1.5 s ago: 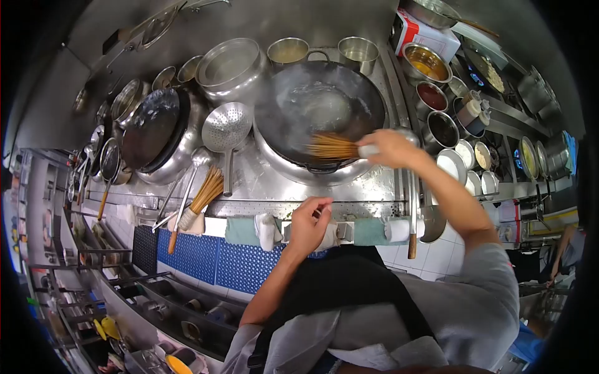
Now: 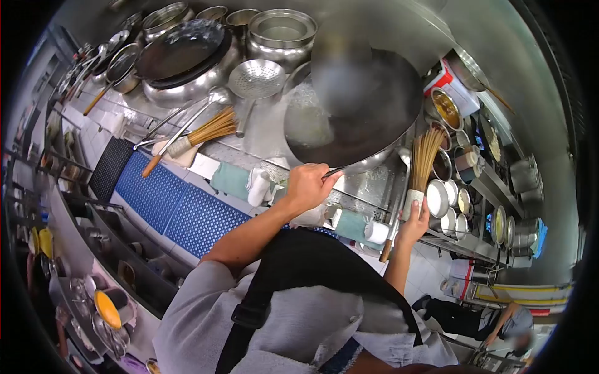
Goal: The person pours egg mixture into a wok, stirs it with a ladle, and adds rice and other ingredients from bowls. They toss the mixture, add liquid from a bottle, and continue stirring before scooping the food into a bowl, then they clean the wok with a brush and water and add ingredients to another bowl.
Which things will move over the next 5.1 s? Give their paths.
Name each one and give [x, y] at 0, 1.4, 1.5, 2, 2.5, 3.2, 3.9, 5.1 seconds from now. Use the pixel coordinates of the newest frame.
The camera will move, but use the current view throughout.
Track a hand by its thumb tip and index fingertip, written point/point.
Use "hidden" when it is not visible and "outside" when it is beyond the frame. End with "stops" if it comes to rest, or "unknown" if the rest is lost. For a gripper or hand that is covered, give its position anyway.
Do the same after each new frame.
bamboo wok brush with white handle: [422, 170] [378, 69] [389, 56] [383, 59] [375, 84] [356, 140] [403, 75] [360, 74]
left hand: [341, 174]/[322, 181] [355, 153]/[344, 155] [355, 153]/[344, 155] [354, 155]/[344, 155] [357, 150]/[348, 150] [268, 216]/[263, 217] [302, 201]/[298, 201] [350, 153]/[344, 152]
right hand: [417, 202]/[422, 197] [390, 73]/[398, 66] [382, 75]/[391, 67] [385, 87]/[389, 77] [383, 101]/[385, 95] [388, 151]/[377, 133] [404, 101]/[406, 92] [353, 103]/[358, 88]

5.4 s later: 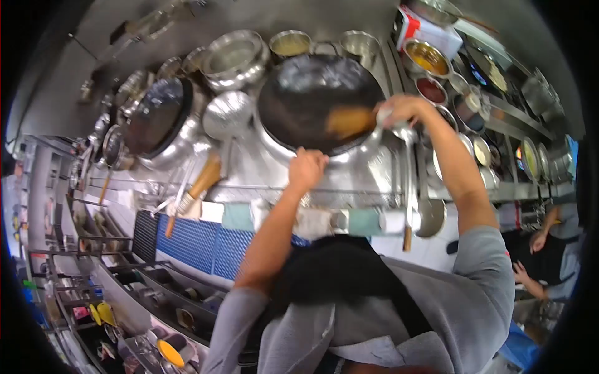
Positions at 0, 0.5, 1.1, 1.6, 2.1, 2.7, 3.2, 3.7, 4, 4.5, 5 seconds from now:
bamboo wok brush with white handle: [358, 120] [389, 183] [392, 186] [392, 186] [392, 186] [392, 186] [392, 186] hidden hidden hidden hidden
long steel ladle with wooden grip: [410, 185] [410, 185] [415, 178] [448, 85] [442, 78] [337, 116] [348, 128] hidden hidden hidden hidden
left hand: [326, 161]/[321, 163] [331, 165]/[324, 167] [331, 159]/[323, 163] [334, 161]/[329, 158] [289, 274]/[284, 277] [297, 306]/[296, 309] [264, 371]/[265, 367] outside outside outside outside
right hand: [383, 122]/[373, 104] [395, 212]/[406, 196] [414, 224]/[420, 220] [444, 118]/[447, 108] [445, 113]/[443, 101] [360, 164]/[359, 148] [311, 238]/[312, 227] [299, 241]/[301, 237] [271, 279]/[274, 277] [298, 271]/[297, 268] [247, 313]/[249, 312]

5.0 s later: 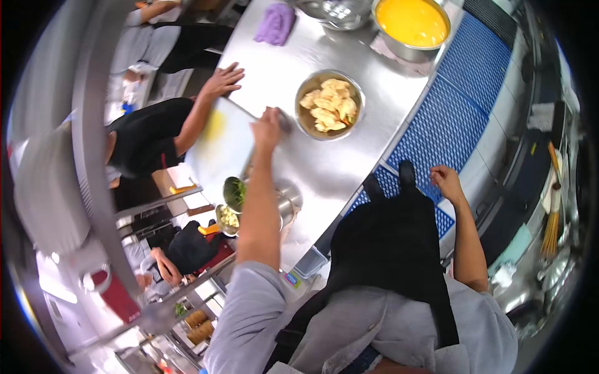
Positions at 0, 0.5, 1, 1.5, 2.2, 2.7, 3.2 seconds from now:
steel bowl of battered fried pieces: [329, 105] [326, 107] [294, 250] [286, 281] [270, 283] [266, 276] [267, 278]
small metal spoon: [237, 233] [237, 233] [237, 233] [241, 236] [254, 226] [238, 276] [234, 243]
left hand: [274, 111]/[269, 107] [309, 131]/[305, 136] [282, 274]/[284, 275] [282, 299]/[284, 302] [268, 301]/[270, 302] [265, 296]/[268, 297] [267, 298]/[267, 296]
right hand: [435, 175]/[432, 174] [431, 176]/[430, 172] [327, 202]/[322, 190] [231, 239]/[233, 229] [243, 219]/[248, 218] [229, 273]/[231, 270] [228, 244]/[225, 241]

